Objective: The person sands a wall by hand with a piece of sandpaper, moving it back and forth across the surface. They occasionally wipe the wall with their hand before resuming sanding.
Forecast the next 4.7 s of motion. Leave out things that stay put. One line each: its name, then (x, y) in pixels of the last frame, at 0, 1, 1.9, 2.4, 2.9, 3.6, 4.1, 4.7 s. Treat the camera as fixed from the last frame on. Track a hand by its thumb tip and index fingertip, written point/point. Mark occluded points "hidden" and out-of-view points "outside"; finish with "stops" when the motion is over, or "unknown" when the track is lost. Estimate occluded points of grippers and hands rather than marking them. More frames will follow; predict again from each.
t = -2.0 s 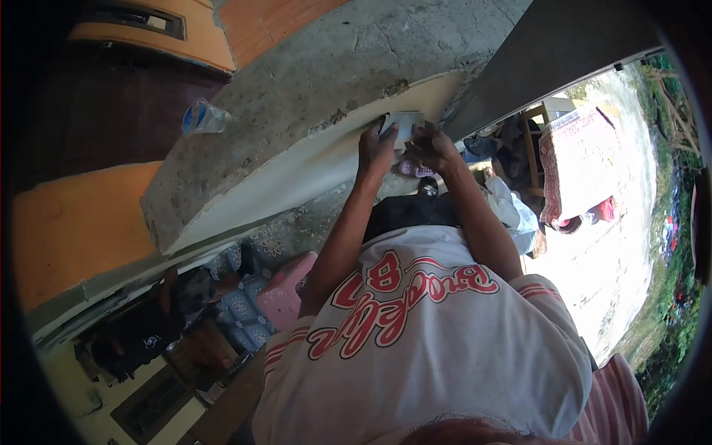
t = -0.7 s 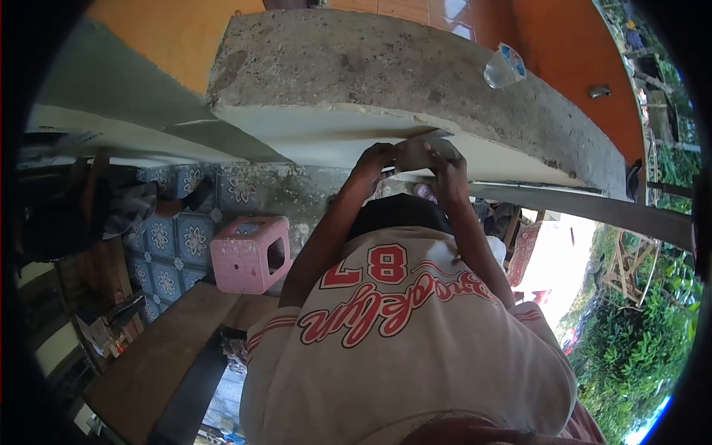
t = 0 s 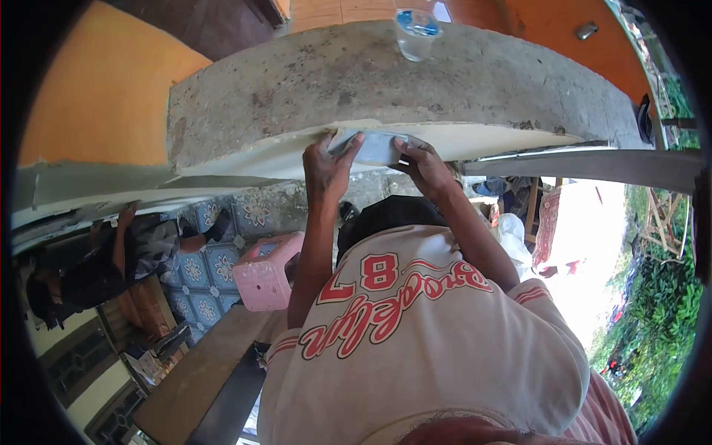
flat gray rectangular scraper blade: (375, 147) (522, 147) (203, 183) (350, 149) (537, 151) (397, 150) (205, 187) (348, 151)
left hand: (359, 135)/(344, 138) (509, 142)/(504, 137) (186, 176)/(185, 171) (346, 138)/(328, 137) (536, 150)/(527, 141) (381, 148)/(385, 137) (192, 180)/(191, 172) (346, 145)/(319, 147)
right hand: (399, 140)/(388, 141) (536, 145)/(530, 144) (208, 174)/(210, 178) (363, 142)/(348, 137) (551, 147)/(545, 142) (406, 145)/(410, 142) (215, 182)/(218, 180) (362, 142)/(341, 144)

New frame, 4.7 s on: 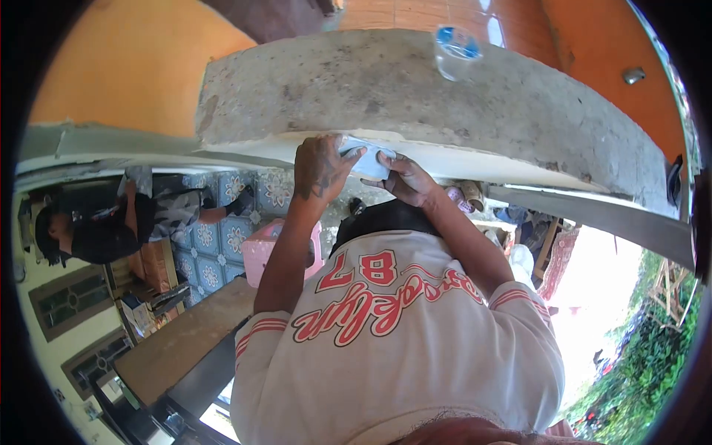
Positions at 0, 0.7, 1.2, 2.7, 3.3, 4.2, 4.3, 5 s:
flat gray rectangular scraper blade: (368, 159) (570, 194) (379, 163) (531, 186) (480, 178) (275, 159) (300, 159) (564, 193)
left hand: (366, 153)/(341, 150) (564, 186)/(560, 180) (355, 156)/(372, 148) (538, 183)/(520, 184) (464, 172)/(471, 166) (265, 159)/(261, 150) (292, 158)/(286, 149) (560, 185)/(555, 181)
right hand: (383, 153)/(364, 150) (592, 192)/(586, 188) (386, 157)/(393, 150) (542, 183)/(536, 177) (499, 174)/(500, 168) (286, 163)/(285, 159) (308, 162)/(305, 157) (585, 192)/(580, 185)

